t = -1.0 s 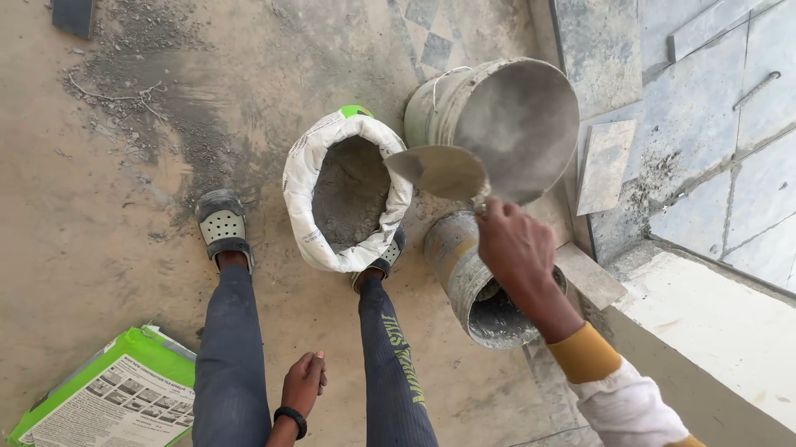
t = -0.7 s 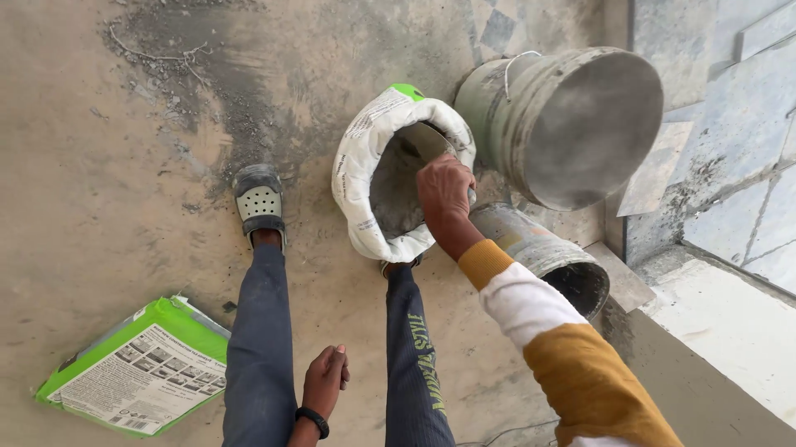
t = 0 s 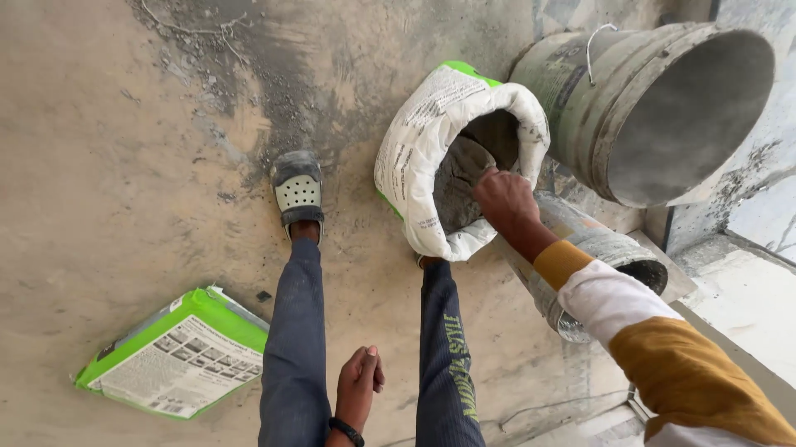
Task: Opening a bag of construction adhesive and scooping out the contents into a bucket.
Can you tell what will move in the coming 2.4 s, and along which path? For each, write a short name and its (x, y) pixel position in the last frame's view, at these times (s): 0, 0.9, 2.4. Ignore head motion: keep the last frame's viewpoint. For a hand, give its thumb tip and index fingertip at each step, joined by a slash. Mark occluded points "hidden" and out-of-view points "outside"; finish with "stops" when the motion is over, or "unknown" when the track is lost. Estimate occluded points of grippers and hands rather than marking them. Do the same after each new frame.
metal trowel: (466, 171) (451, 195) (685, 159)
left hand: (374, 344)/(378, 368) (390, 344)/(395, 367) (434, 331)/(435, 350)
right hand: (495, 184)/(497, 184) (479, 212)/(489, 214) (671, 219)/(663, 228)

